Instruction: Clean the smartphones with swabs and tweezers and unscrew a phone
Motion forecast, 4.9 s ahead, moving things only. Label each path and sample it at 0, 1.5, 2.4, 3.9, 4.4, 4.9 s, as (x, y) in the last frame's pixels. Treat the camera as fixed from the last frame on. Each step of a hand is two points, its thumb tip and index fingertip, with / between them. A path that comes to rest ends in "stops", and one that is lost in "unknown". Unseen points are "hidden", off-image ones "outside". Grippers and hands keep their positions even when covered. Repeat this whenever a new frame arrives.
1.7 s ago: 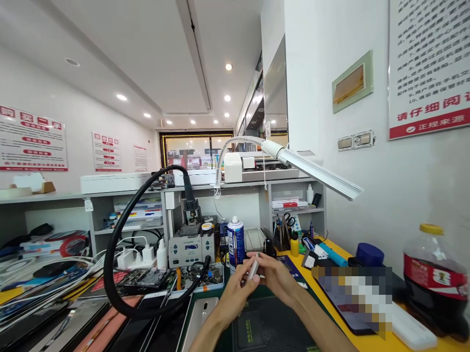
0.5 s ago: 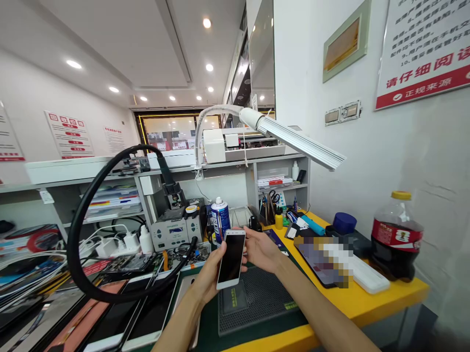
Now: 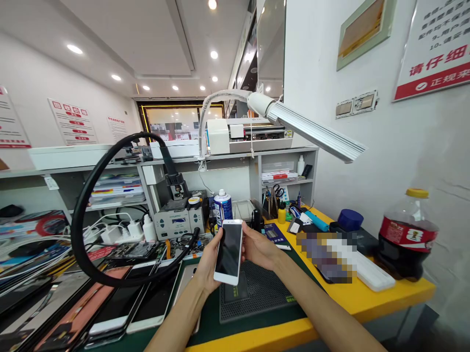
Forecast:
white smartphone: (229, 252) (222, 246) (219, 243) (234, 250) (241, 247) (247, 252)
left hand: (225, 230)/(241, 235) (215, 225)/(235, 228) (207, 227)/(226, 226) (227, 237)/(236, 224) (243, 249)/(241, 223) (252, 255)/(251, 230)
right hand: (242, 221)/(237, 241) (233, 274)/(226, 240) (224, 268)/(227, 227) (230, 244)/(234, 225) (238, 234)/(240, 226) (248, 218)/(250, 232)

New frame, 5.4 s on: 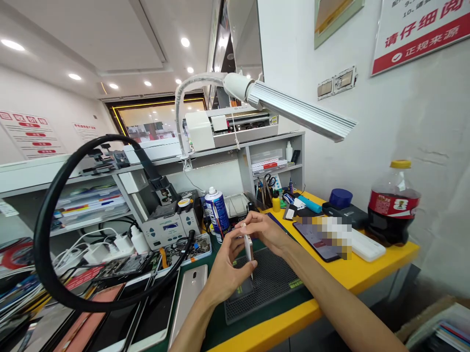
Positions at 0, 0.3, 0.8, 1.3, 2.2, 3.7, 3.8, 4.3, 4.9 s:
white smartphone: (248, 250) (251, 249) (253, 249) (251, 252) (252, 250) (249, 261) (249, 262) (245, 263) (240, 257)
left hand: (255, 258)/(247, 231) (257, 261)/(250, 232) (260, 264)/(250, 232) (255, 266)/(248, 230) (255, 263)/(247, 237) (250, 251)/(240, 236) (249, 251)/(240, 235) (243, 242)/(241, 236) (236, 235)/(237, 240)
right hand: (241, 230)/(247, 227) (243, 225)/(249, 227) (246, 213)/(243, 230) (244, 234)/(239, 234) (245, 232)/(240, 230) (240, 239)/(234, 229) (240, 238)/(234, 228) (240, 236)/(232, 226) (246, 293)/(229, 224)

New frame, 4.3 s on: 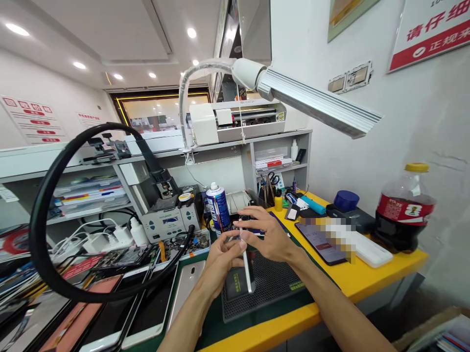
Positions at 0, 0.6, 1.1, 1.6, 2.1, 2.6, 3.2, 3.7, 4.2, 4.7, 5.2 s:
white smartphone: (246, 262) (241, 255) (235, 250) (234, 247) (234, 254) (233, 251) (225, 244) (227, 250) (228, 255) (230, 258) (230, 269)
left hand: (245, 241)/(242, 234) (237, 232)/(238, 238) (222, 223)/(232, 235) (225, 226)/(232, 235) (226, 227)/(235, 238) (230, 229)/(241, 240) (223, 230)/(238, 228) (225, 231)/(245, 232) (229, 232)/(244, 236) (230, 234)/(250, 240) (230, 236)/(250, 264)
right hand: (242, 234)/(233, 224) (246, 294)/(230, 220) (236, 277)/(224, 242) (237, 264)/(230, 259) (240, 297)/(219, 245) (243, 276)/(230, 262) (240, 264)/(224, 269) (224, 297)/(247, 220) (237, 277)/(247, 215) (248, 241)/(246, 220) (255, 232)/(244, 224)

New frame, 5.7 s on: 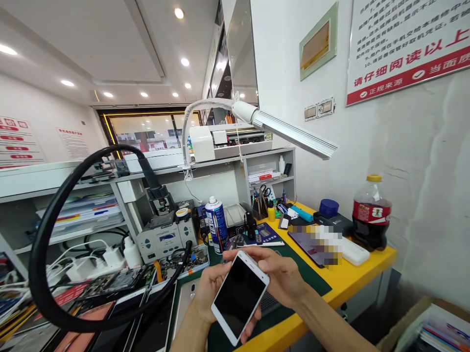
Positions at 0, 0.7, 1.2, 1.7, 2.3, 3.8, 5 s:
white smartphone: (240, 296) (242, 279) (232, 252) (229, 248) (219, 251) stops
white cleaning brush: (272, 244) hidden hidden (256, 245) (239, 269) (247, 268) (250, 265)
left hand: (233, 263)/(251, 274) (236, 252)/(260, 268) (220, 240)/(236, 234) (218, 232)/(238, 234) (206, 235)/(227, 237) (210, 237)/(228, 239) (207, 240)/(224, 238)
right hand: (263, 271)/(234, 255) (246, 227)/(241, 233) (269, 211)/(275, 225) (259, 246)/(257, 247) (242, 266)/(247, 271) (248, 268)/(256, 272) (255, 264)/(256, 266)

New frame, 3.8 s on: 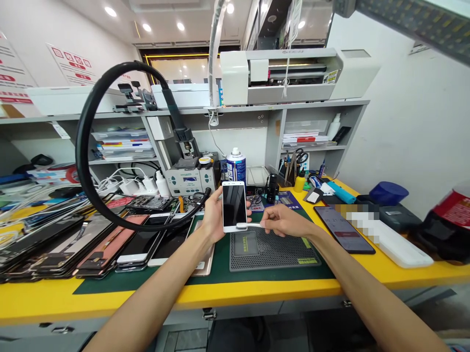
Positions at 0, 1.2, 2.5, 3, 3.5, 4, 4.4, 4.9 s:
white smartphone: (234, 206) (232, 205) (210, 193) (208, 194) (203, 196) (206, 196) (209, 197) (212, 198)
white cleaning brush: (258, 226) (261, 225) (273, 220) stops
gray pen-shaped electric tool: hidden hidden hidden (256, 246) (232, 251) (233, 251) (233, 250) (230, 248)
left hand: (225, 187)/(244, 194) (223, 189)/(241, 192) (194, 181)/(215, 177) (197, 187)/(213, 180) (191, 190)/(206, 182) (192, 190)/(206, 181) (197, 193)/(210, 184) (203, 194)/(213, 184)

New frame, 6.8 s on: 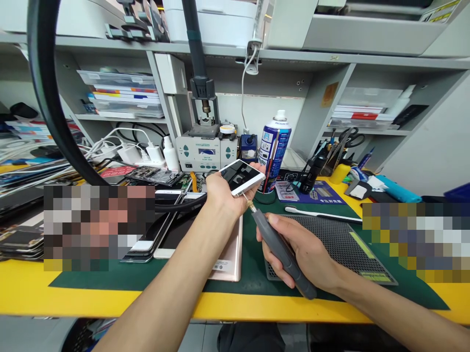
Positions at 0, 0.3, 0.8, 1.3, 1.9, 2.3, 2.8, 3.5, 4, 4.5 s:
white smartphone: (242, 177) (238, 173) (234, 168) (239, 167) (246, 176) stops
gray pen-shaped electric tool: (283, 252) (285, 247) (287, 250) (289, 246) (287, 222) stops
left hand: (227, 172)/(245, 160) (223, 161)/(241, 155) (228, 139)/(241, 161) (239, 152)/(251, 146) (245, 165)/(256, 159) (241, 167)/(251, 161) (245, 167)/(247, 158) (243, 166)/(243, 156) stops
right hand: (269, 214)/(261, 243) (276, 210)/(264, 239) (278, 217)/(268, 241) (285, 218)/(275, 240) (285, 216)/(279, 223) (283, 214)/(277, 224) stops

